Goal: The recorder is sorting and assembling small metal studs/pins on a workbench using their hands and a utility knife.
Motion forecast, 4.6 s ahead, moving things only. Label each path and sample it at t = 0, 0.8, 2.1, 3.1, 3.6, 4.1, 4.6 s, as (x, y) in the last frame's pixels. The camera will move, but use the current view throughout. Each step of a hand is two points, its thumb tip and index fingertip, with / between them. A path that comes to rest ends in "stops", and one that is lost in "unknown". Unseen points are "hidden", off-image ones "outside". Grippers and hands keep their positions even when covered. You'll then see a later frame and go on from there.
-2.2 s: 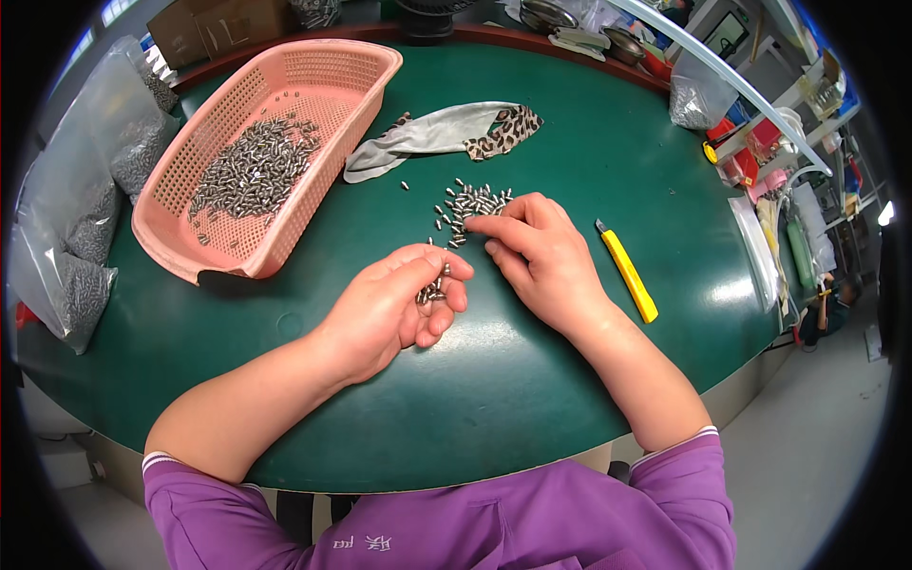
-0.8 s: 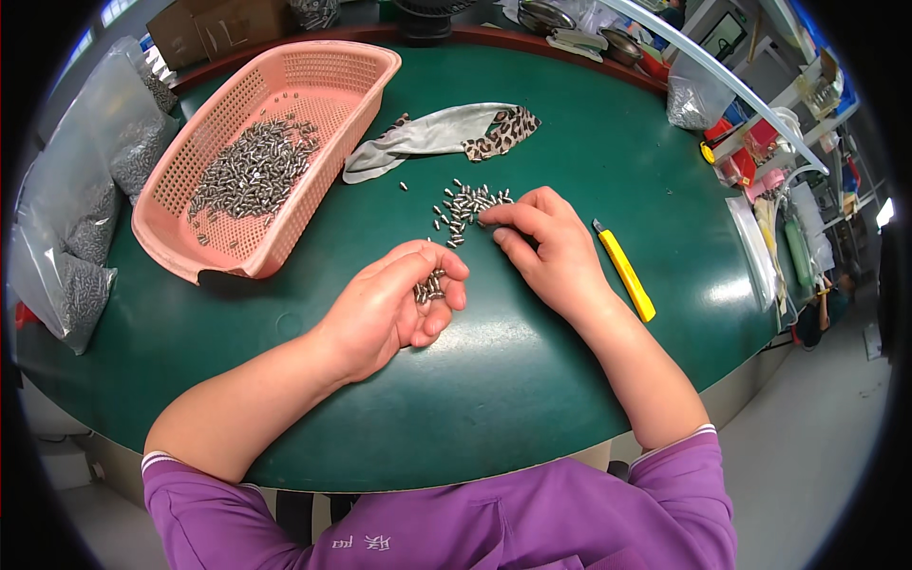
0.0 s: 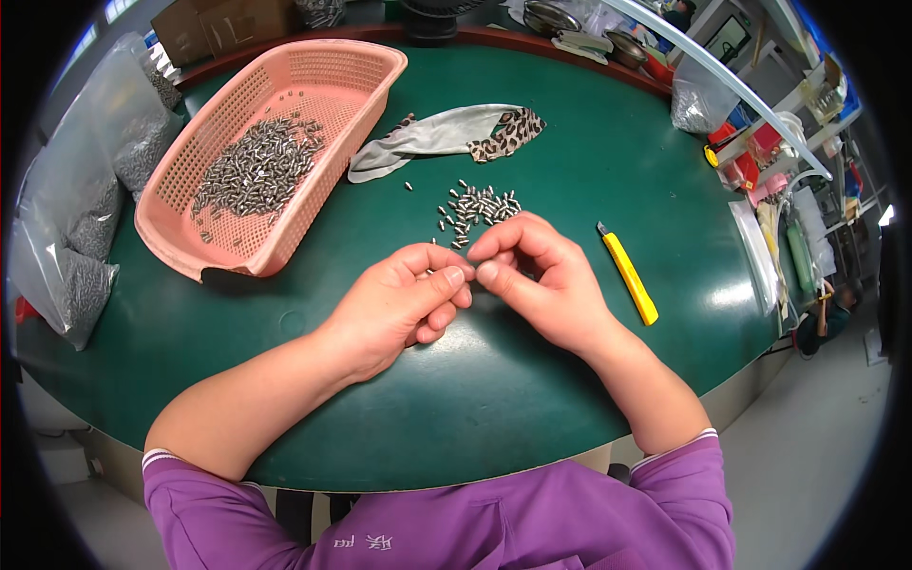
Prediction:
handful of small metal pins: (429, 275) hidden (439, 291) (437, 291) (442, 299) (431, 286) (419, 274)
left hand: (459, 267)/(469, 269) (455, 259)/(471, 269) (448, 257)/(465, 272) (444, 256)/(467, 276) (457, 268)/(469, 276) (460, 269)/(473, 277) (416, 238)/(444, 254)
right hand: (480, 272)/(476, 258) (481, 271)/(482, 257) (510, 234)/(509, 224) (534, 217)/(530, 206) (523, 247)/(529, 243) (487, 264)/(486, 249) (488, 259)/(470, 241)

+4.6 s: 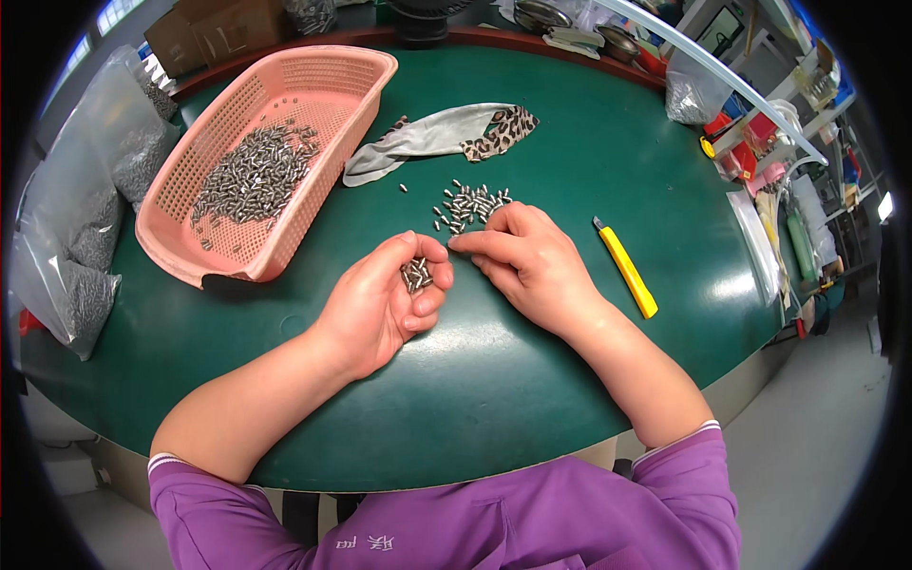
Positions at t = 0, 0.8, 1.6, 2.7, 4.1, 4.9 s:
handful of small metal pins: (416, 275) (423, 274) (413, 270) (391, 252) (421, 276) (416, 272)
left hand: (412, 239)/(440, 254) (457, 269)/(464, 263) (396, 228)/(430, 252) (375, 207)/(403, 230) (427, 242)/(441, 253) (416, 235)/(440, 254)
right hand: (484, 258)/(466, 241) (469, 274)/(466, 262) (475, 259)/(464, 233) (445, 246)/(445, 233) (481, 233)/(480, 222) (481, 243)/(481, 232)

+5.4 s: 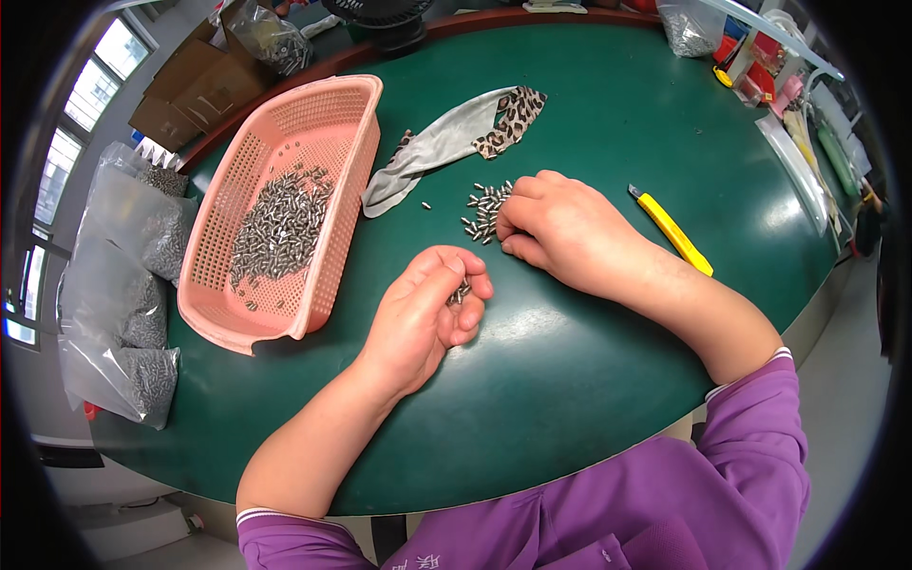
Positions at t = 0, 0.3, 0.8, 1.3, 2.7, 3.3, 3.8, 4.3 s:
handful of small metal pins: (459, 292) (449, 276) (456, 289) (445, 274) (446, 275) (455, 288) (460, 293) (461, 294)
right hand: (516, 242)/(515, 231) (494, 262)/(493, 249) (507, 242)/(499, 234) (488, 257)/(484, 246) (492, 258)/(487, 248) (525, 226)/(525, 215) (516, 237)/(515, 225) (497, 247)/(490, 235)

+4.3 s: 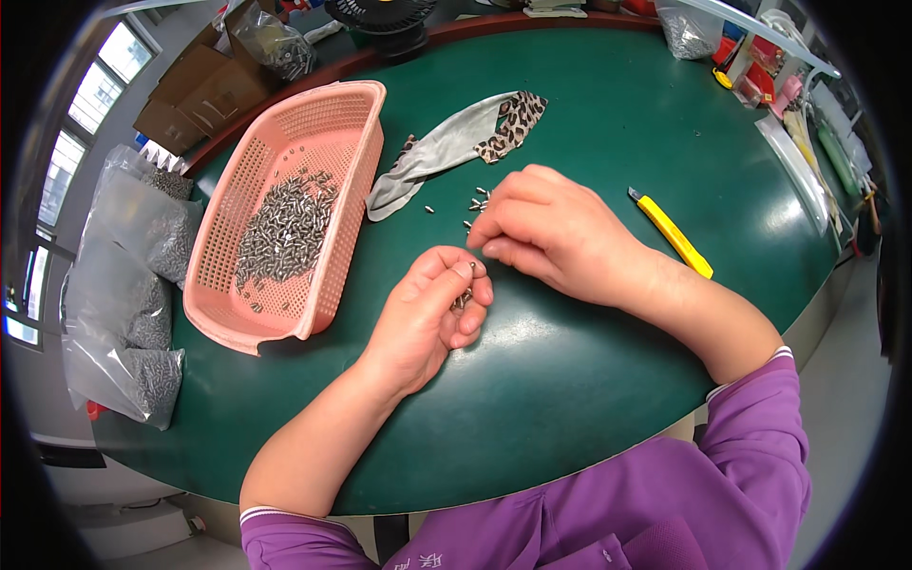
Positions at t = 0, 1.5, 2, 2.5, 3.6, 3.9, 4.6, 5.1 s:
handful of small metal pins: (463, 296) (457, 290) (447, 274) (458, 289) (456, 290) (446, 283) (445, 269) (458, 287)
left hand: (464, 259)/(478, 266) (450, 254)/(473, 265) (470, 265)/(476, 256) (452, 256)/(474, 263) (449, 256)/(468, 258) (428, 251)/(459, 258) (478, 255)/(482, 260) (460, 246)/(472, 266)
right hand: (498, 250)/(491, 238) (505, 240)/(496, 230) (488, 261)/(485, 251) (498, 236)/(488, 224) (490, 237)/(476, 226) (502, 243)/(472, 222) (440, 203)/(438, 189) (509, 249)/(501, 235)

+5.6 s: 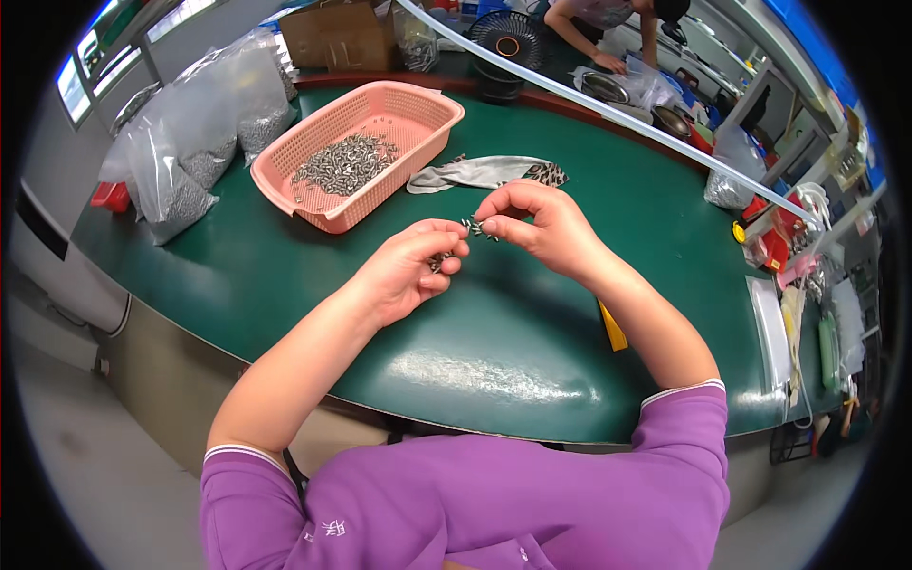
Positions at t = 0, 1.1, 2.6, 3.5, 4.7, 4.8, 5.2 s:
handful of small metal pins: (439, 261) (461, 269) (469, 252) (472, 262) (466, 248) (464, 245) (472, 261)
left hand: (455, 236)/(459, 234) (463, 244)/(479, 257) (490, 249)/(497, 247) (477, 238)/(494, 246) (486, 245)/(489, 242) (483, 241)/(488, 242) (475, 236)/(493, 246)
right hand: (489, 224)/(486, 218) (531, 221)/(522, 211) (511, 239)/(512, 231) (530, 224)/(509, 207) (497, 244)/(493, 235) (504, 231)/(498, 221) (533, 208)/(519, 194)

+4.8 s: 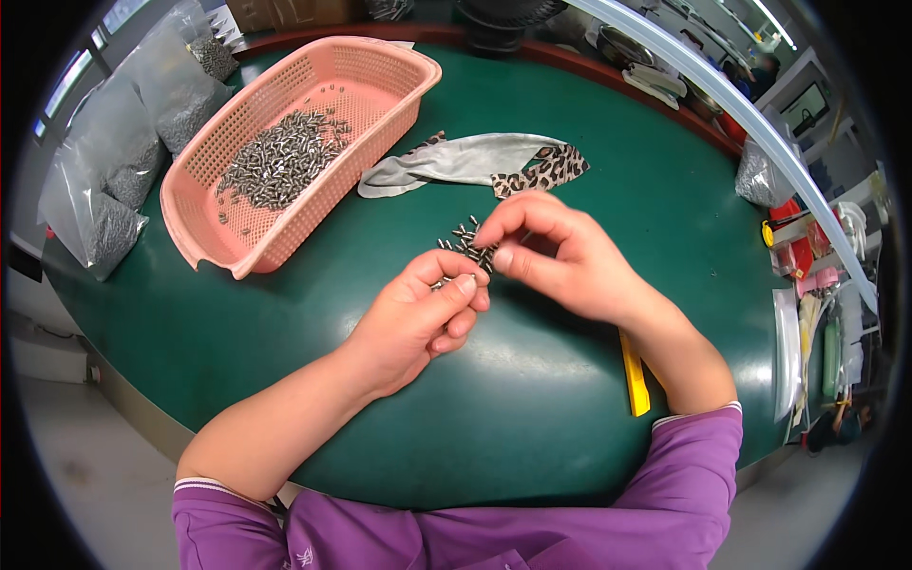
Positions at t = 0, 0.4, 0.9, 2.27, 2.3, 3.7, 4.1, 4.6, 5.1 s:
handful of small metal pins: (442, 284) (453, 308) (455, 311) (456, 313) (457, 313) (450, 313) (449, 302) (448, 287) (454, 310)
left hand: (469, 279)/(478, 277) (458, 270)/(484, 282) (465, 274)/(487, 278) (467, 272)/(487, 286) (467, 272)/(487, 286) (465, 271)/(476, 275) (452, 264)/(481, 276) (476, 284)/(485, 279) (464, 272)/(482, 284)
right hand: (502, 258)/(492, 243) (542, 208)/(522, 189) (520, 232)/(514, 203) (527, 232)/(514, 216) (528, 231)/(516, 216) (503, 252)/(494, 237) (533, 217)/(510, 195) (498, 276)/(492, 268) (538, 255)/(531, 234)

